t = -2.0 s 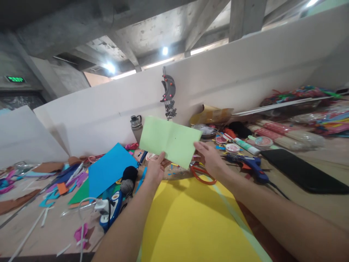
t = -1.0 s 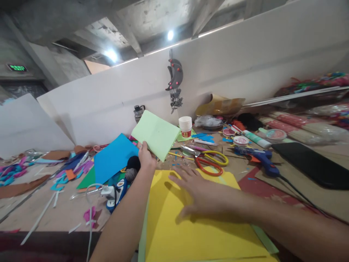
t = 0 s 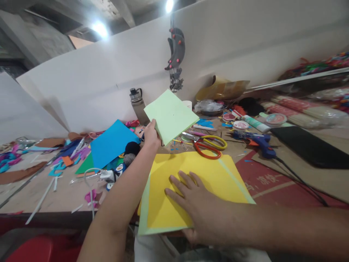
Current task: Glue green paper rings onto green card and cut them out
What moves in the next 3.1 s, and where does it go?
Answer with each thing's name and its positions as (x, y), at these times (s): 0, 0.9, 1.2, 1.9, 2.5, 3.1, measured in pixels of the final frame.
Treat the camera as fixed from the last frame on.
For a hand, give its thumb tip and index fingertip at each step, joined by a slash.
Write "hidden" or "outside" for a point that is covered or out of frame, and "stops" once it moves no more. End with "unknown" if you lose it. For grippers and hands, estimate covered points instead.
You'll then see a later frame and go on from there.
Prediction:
folded light green card: (171, 116) (165, 113) (169, 129) (182, 173) (176, 174) (177, 159)
stack of yellow and green sheets: (194, 191) (196, 182) stops
red-handled scissors: (203, 147) (203, 147) (200, 142) (213, 136) stops
yellow-handled scissors: (210, 141) (210, 141) (207, 134) (216, 131) stops
right hand: (180, 231)/(166, 189) (183, 160)/(181, 157) (201, 144)/(199, 141) (189, 141)/(185, 137) (195, 185)/(183, 166) (197, 153)/(195, 157)

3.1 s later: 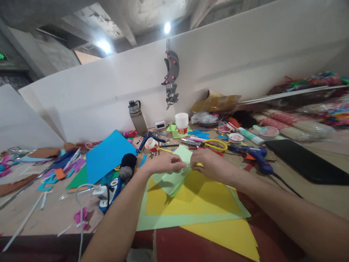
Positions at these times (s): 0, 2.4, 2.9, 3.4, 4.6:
blue hot glue gun: (255, 156) hidden (204, 138) (189, 143) (176, 147)
left hand: (187, 166)/(182, 170) (177, 159)/(175, 159) (168, 155)/(167, 154) (162, 147)/(160, 144) (145, 153)/(143, 152)

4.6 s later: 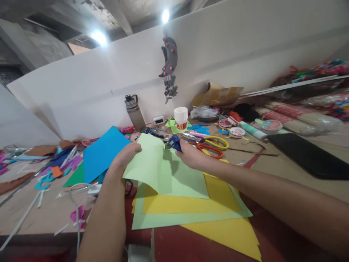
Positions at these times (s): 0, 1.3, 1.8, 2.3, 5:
blue hot glue gun: (174, 143) (175, 146) (177, 146) (198, 145) (172, 146)
right hand: (177, 151)/(176, 144) (177, 155)/(177, 148) (180, 155)/(180, 148) (200, 154)/(200, 151) (175, 153)/(174, 147)

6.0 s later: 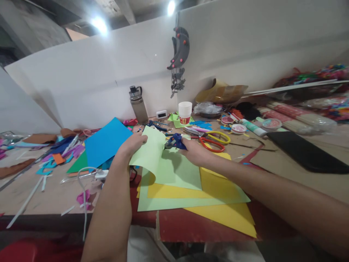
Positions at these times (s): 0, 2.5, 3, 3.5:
blue hot glue gun: (176, 142) (208, 141) (205, 138) (207, 137)
right hand: (180, 149)/(179, 145) (212, 149)/(212, 148) (207, 146)/(208, 146) (210, 144)/(210, 143)

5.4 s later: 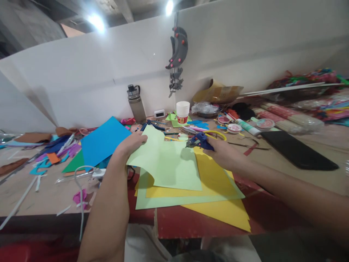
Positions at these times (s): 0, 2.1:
blue hot glue gun: (200, 141) (173, 146)
right hand: (203, 151)/(204, 150) (179, 151)/(178, 148)

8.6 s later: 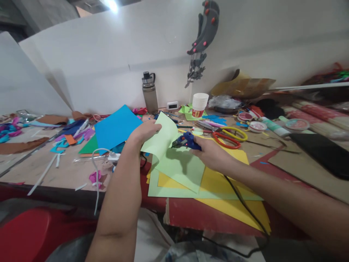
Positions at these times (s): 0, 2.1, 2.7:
blue hot glue gun: (187, 141) (209, 143) (207, 143)
right hand: (191, 147)/(190, 145) (212, 150)/(211, 148) (210, 150)/(210, 148)

